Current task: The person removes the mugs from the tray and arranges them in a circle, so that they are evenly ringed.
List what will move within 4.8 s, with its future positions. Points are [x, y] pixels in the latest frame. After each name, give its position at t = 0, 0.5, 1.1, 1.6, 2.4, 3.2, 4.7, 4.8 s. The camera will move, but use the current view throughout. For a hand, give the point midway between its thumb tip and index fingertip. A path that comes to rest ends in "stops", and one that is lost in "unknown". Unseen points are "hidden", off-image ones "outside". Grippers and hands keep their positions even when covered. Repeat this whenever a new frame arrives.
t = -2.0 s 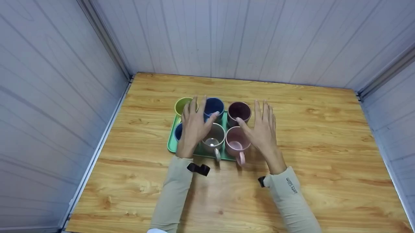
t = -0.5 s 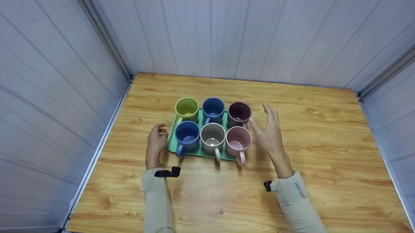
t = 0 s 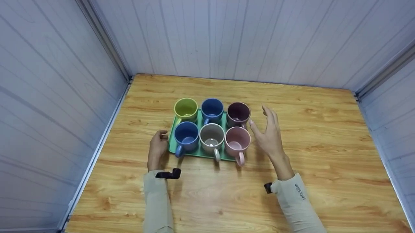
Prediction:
pink mug: [237, 142] [237, 142] [237, 142] [237, 142] [237, 141] [242, 141] [283, 133] [286, 132]
right hand: [255, 112] [251, 117] [243, 128] [239, 133] [235, 137] [239, 138] [284, 128] [286, 128]

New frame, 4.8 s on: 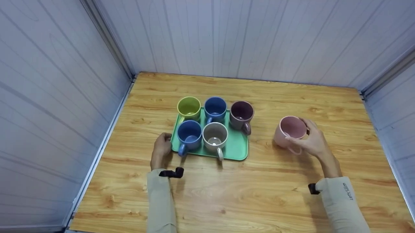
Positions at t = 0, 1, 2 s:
pink mug: [290, 131] [303, 125] [303, 123]
right hand: [291, 127] [304, 119] [304, 116]

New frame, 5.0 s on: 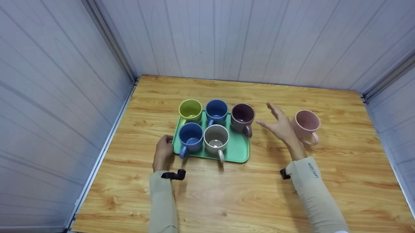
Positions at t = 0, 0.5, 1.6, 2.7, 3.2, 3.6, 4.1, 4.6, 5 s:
dark purple mug: [243, 118] [243, 118] [243, 117] [243, 117] [242, 119] [244, 119] [248, 120] [256, 122] [265, 127]
right hand: [261, 110] [252, 112] [242, 113] [241, 113] [240, 115] [243, 116] [248, 116] [256, 118] [266, 123]

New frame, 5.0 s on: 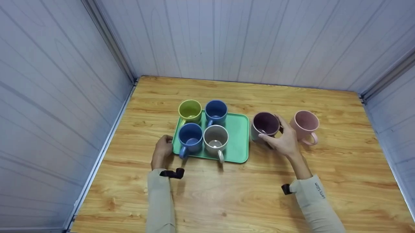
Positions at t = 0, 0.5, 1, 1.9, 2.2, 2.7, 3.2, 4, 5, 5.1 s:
dark purple mug: [265, 127] [275, 131] [286, 134] [304, 142] [307, 144] [312, 145] [314, 146] stops
right hand: [266, 123] [276, 129] [288, 131] [306, 139] [309, 141] [315, 142] [319, 143] [321, 142] [323, 140] [323, 138]

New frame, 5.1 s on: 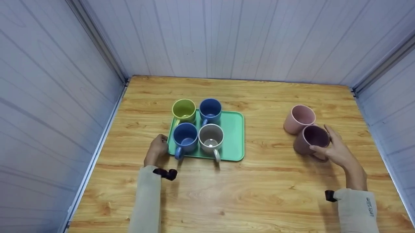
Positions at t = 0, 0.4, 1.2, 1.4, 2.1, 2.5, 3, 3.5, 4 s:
right hand: [317, 133] [312, 123] [271, 119] [260, 120] [236, 125] [222, 131] [214, 134] stops

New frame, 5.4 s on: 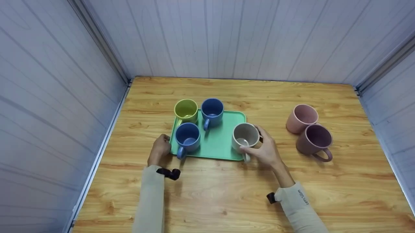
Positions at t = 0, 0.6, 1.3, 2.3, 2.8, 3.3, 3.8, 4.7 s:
light gray mug: [245, 138] [264, 141] [281, 147] [301, 157] [307, 160] stops
right hand: [245, 135] [264, 139] [282, 145] [302, 154] [307, 157] [308, 159] [309, 159] [314, 156]

